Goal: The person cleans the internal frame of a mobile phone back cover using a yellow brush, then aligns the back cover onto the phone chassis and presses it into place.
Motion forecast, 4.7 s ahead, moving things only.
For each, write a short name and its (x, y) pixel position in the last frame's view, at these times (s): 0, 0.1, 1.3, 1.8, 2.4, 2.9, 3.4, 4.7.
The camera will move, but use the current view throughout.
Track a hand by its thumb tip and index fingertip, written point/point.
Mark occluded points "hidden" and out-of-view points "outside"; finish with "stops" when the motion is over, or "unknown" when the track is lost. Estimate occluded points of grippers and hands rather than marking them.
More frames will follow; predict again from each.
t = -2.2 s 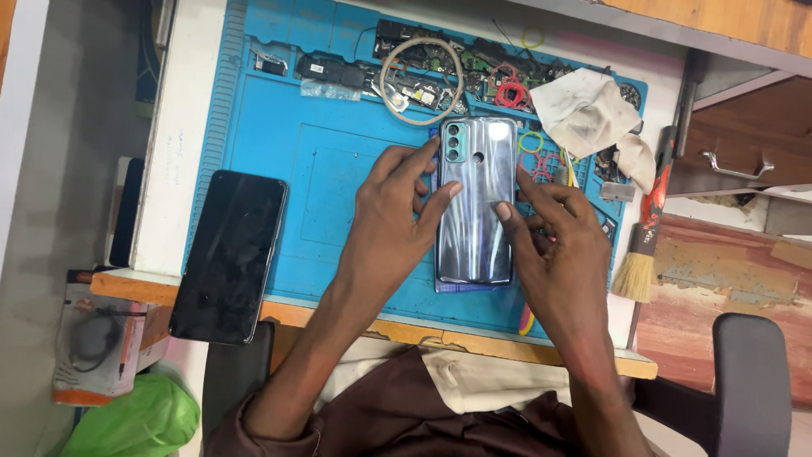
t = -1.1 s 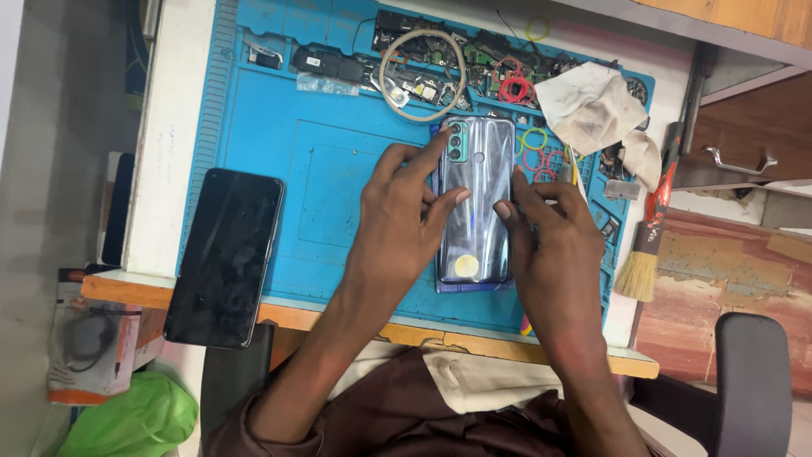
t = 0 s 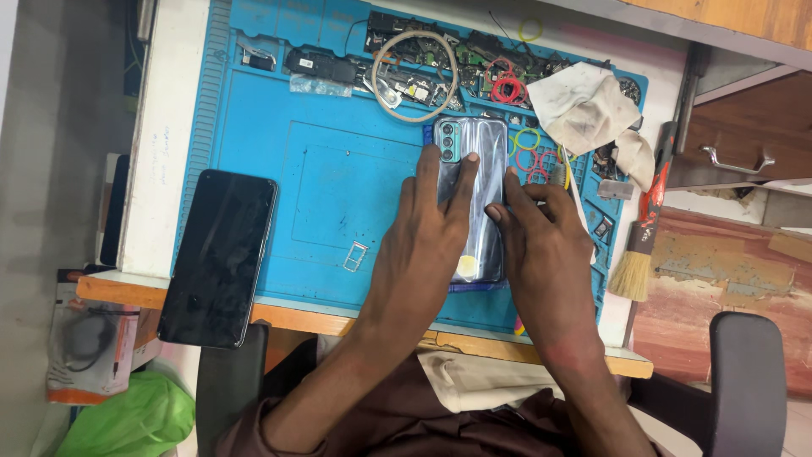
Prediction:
left hand: (436, 229)/(466, 155) (437, 228)/(468, 151) (439, 226)/(453, 167) (458, 229)/(452, 166) (425, 236)/(448, 163) (444, 232)/(452, 166) (445, 229)/(448, 168) (453, 229)/(454, 170)
right hand: (497, 211)/(506, 174) (497, 212)/(505, 175) (522, 225)/(478, 159) (493, 183)/(503, 138) (499, 196)/(466, 155) (485, 184)/(498, 131) (499, 194)/(467, 155) (495, 190)/(468, 157)

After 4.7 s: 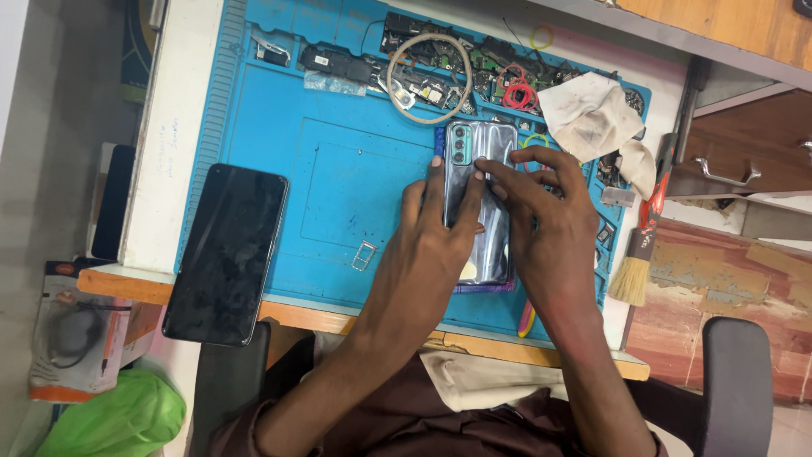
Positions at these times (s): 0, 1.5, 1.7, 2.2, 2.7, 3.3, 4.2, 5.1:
blue-grey smartphone: (482, 203) (500, 215) (504, 217) (575, 242) (560, 260) (561, 291) (565, 295) (566, 262)
flat blue display package: (476, 212) (494, 213) (496, 214) (577, 222) (562, 244) (542, 263) (537, 249) (566, 241)
left hand: (468, 231)/(472, 172) (499, 228)/(456, 146) (491, 214)/(471, 175) (502, 247)/(518, 206) (486, 240)/(520, 214) (484, 263)/(535, 243) (499, 281)/(549, 250) (474, 248)/(512, 219)
right hand: (510, 193)/(487, 160) (530, 191)/(536, 164) (537, 195)/(542, 162) (668, 268)/(607, 222) (616, 254)/(589, 242) (591, 299)/(589, 268) (585, 287)/(600, 281) (619, 292)/(623, 209)

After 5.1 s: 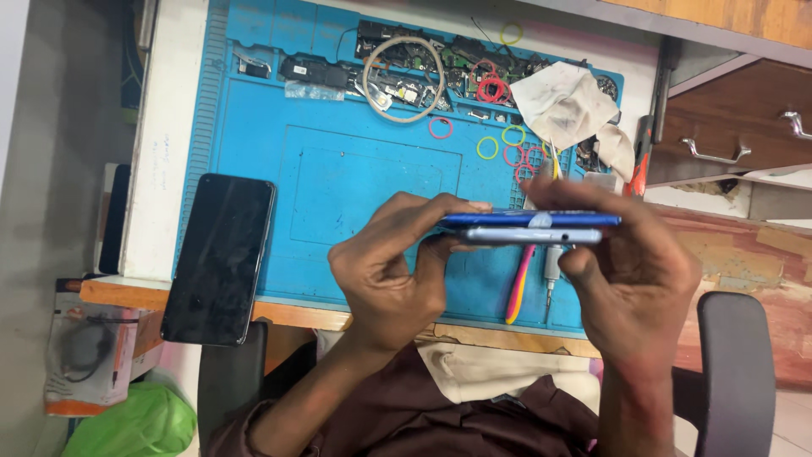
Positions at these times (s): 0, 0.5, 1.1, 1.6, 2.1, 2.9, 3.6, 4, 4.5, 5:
blue-grey smartphone: (523, 236) (526, 279) (451, 232) (459, 239) (456, 272) (443, 227) (405, 196) (418, 204) (426, 225) (430, 224)
flat blue display package: (529, 218) (520, 242) (451, 213) (464, 220) (467, 250) (444, 210) (411, 176) (427, 188) (440, 210) (446, 210)
left hand: (441, 233)/(470, 200) (472, 245)/(475, 219) (436, 234)/(429, 212) (453, 229)/(460, 213) (451, 232)/(459, 217) (424, 227)/(405, 196) (392, 204)/(366, 163) (406, 217)/(376, 167) (408, 223)/(387, 187) (425, 231)/(406, 204)
right hand: (563, 257)/(573, 180) (579, 289)/(576, 245) (497, 263)/(526, 205) (533, 247)/(541, 220) (468, 293)/(494, 231) (495, 262)/(517, 209) (511, 250)/(529, 192) (538, 234)/(533, 211) (526, 248)/(530, 201) (535, 240)/(529, 228)

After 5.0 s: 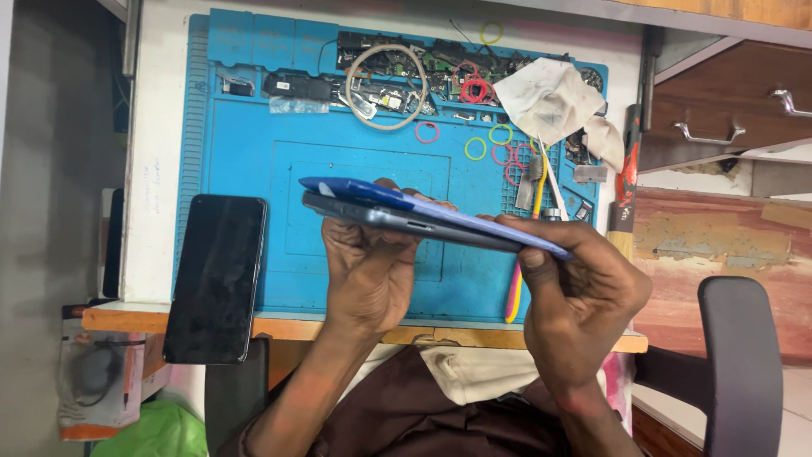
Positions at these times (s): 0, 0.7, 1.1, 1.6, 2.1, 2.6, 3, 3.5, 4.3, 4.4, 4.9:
blue-grey smartphone: (419, 227) (426, 252) (440, 178) (450, 247) (466, 280) (469, 290) (468, 284) (466, 285) (452, 278) (449, 278) (439, 275)
flat blue display package: (434, 212) (433, 227) (481, 147) (403, 260) (450, 243) (453, 270) (452, 263) (452, 261) (444, 257) (439, 254) (446, 256)
left hand: (414, 234)/(393, 209) (392, 240)/(387, 200) (412, 224)/(391, 183) (407, 242)/(445, 202) (442, 207)/(473, 205) (465, 236)/(489, 204) (465, 228)/(488, 194) (457, 229)/(457, 164) (451, 221)/(449, 169) (441, 216)/(443, 175) (454, 216)/(449, 183)
right hand: (524, 237)/(518, 225) (498, 298)/(518, 227) (521, 217)/(521, 205) (501, 229)/(482, 248) (489, 253)/(509, 203) (478, 273)/(472, 234) (470, 255)/(476, 228) (488, 250)/(481, 240) (476, 256)/(450, 238) (452, 279)/(437, 252) (441, 315)/(413, 292)

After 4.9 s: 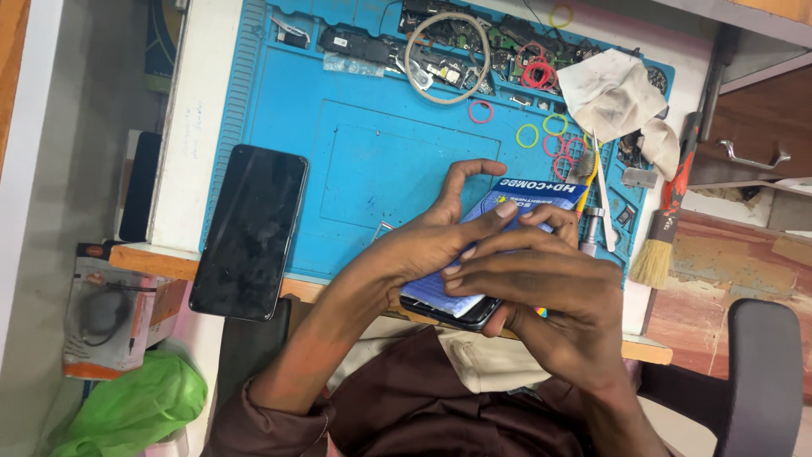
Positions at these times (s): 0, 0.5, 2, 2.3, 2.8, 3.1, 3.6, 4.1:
blue-grey smartphone: (482, 267) (475, 266) (517, 247) (513, 250) (500, 251) (494, 246) (479, 253) (482, 245)
flat blue display package: (492, 248) (484, 244) (505, 220) (506, 223) (493, 225) (491, 225) (474, 232) (480, 225)
left hand: (507, 208)/(496, 174) (508, 213)/(505, 180) (512, 262)/(505, 231) (548, 276)/(512, 243) (526, 259)/(497, 254) (531, 271)/(476, 234) (520, 253)/(477, 257) (535, 256)/(477, 226)
right hand: (484, 308)/(461, 280) (467, 312)/(455, 285) (524, 258)/(518, 216) (523, 260)/(515, 229) (513, 260)/(499, 235) (528, 244)/(509, 215) (528, 249)/(504, 230) (513, 260)/(494, 217)

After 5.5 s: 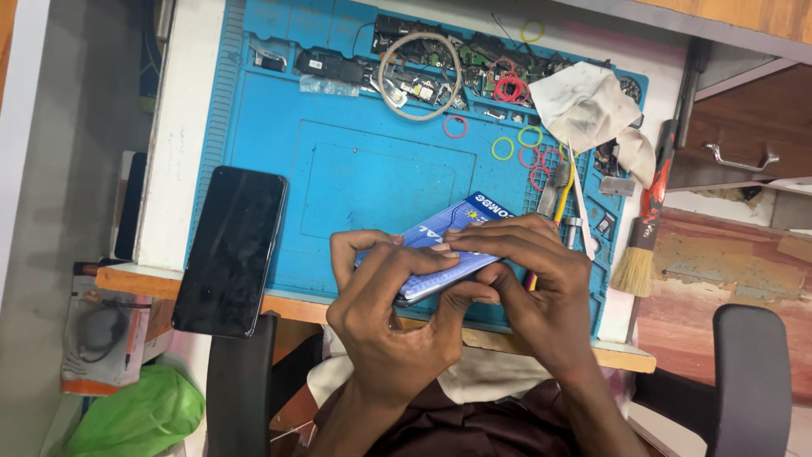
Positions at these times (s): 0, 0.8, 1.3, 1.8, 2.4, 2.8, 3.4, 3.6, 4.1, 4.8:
blue-grey smartphone: (441, 264) (438, 257) (439, 258) (429, 257) (430, 259) (432, 259) (433, 262) (437, 263) (451, 258) (476, 262)
flat blue display package: (438, 244) (432, 240) (437, 242) (427, 241) (428, 242) (429, 243) (430, 247) (433, 248) (446, 240) (470, 239)
left hand: (497, 279)/(450, 270) (468, 277)/(426, 261) (478, 278)/(429, 260) (454, 266)/(409, 257) (460, 268)/(414, 258) (461, 276)/(412, 257) (468, 292)/(425, 268) (463, 280)/(436, 274) (499, 282)/(457, 263) (536, 279)/(491, 265)
right hand: (484, 268)/(459, 239) (475, 264)/(470, 225) (471, 254)/(468, 231) (489, 254)/(470, 225) (488, 251)/(470, 228) (495, 258)/(475, 221) (460, 278)/(445, 239) (467, 267)/(454, 242) (482, 259)/(474, 238) (502, 268)/(496, 228)

